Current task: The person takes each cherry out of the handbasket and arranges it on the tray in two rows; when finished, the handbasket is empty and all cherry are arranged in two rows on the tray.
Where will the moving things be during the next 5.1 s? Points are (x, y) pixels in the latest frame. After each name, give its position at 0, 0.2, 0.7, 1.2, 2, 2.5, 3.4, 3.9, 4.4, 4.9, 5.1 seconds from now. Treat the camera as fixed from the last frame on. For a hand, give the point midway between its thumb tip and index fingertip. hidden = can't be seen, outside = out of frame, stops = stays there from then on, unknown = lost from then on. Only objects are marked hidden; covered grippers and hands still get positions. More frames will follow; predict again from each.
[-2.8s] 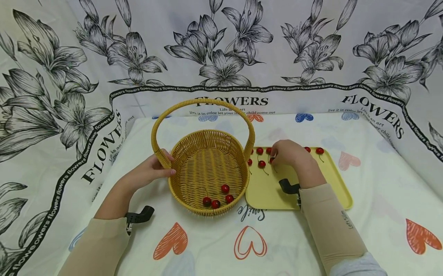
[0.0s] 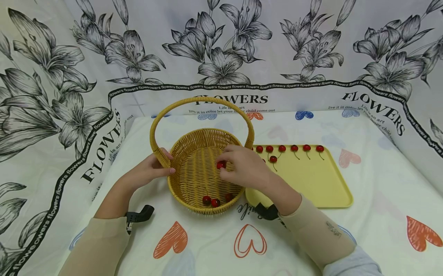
red cherry: (221, 164) (227, 159) (268, 143) (283, 151) (283, 158) stops
red cherry: (229, 197) (229, 197) (229, 197) (229, 197) (229, 197) (229, 197) (229, 197) (226, 194) (221, 190) (231, 165) (246, 159)
right hand: (215, 169) (221, 161) (265, 145) (280, 152) (280, 158) (277, 143) (221, 193) (220, 195) (214, 195) (225, 168) (242, 160)

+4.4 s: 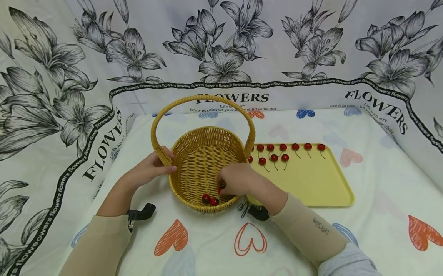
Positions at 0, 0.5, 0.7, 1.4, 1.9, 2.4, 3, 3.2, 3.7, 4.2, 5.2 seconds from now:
red cherry: (221, 189) (232, 163) (247, 157) (293, 144) (297, 156) stops
red cherry: (206, 198) (206, 198) (206, 198) (206, 198) (206, 198) (206, 198) (206, 198) (206, 198) (206, 198) (210, 190) (217, 174)
right hand: (214, 194) (225, 166) (242, 159) (288, 145) (293, 156) (292, 154) (277, 141) (255, 157) (202, 193) (205, 203) (212, 178)

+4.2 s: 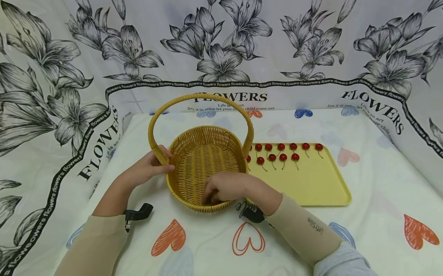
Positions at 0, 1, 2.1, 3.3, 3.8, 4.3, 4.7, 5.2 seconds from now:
red cherry: (208, 190) (215, 174) (299, 138) (305, 156) stops
red cherry: (213, 202) (213, 202) (213, 202) (213, 202) (213, 202) (213, 202) (214, 201) (214, 189)
right hand: (202, 203) (210, 178) (293, 140) (303, 157) (295, 137) (234, 177) (206, 203) (208, 195)

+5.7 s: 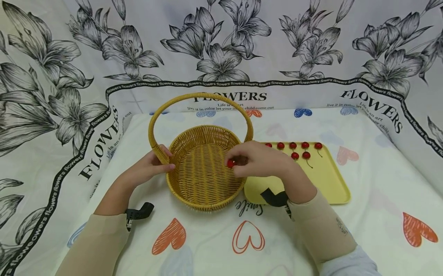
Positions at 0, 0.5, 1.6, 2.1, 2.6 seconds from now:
red cherry: (231, 163) (295, 132) (317, 154) (318, 154) (321, 156)
right hand: (227, 168) (286, 135) (312, 155) (313, 153) (316, 128)

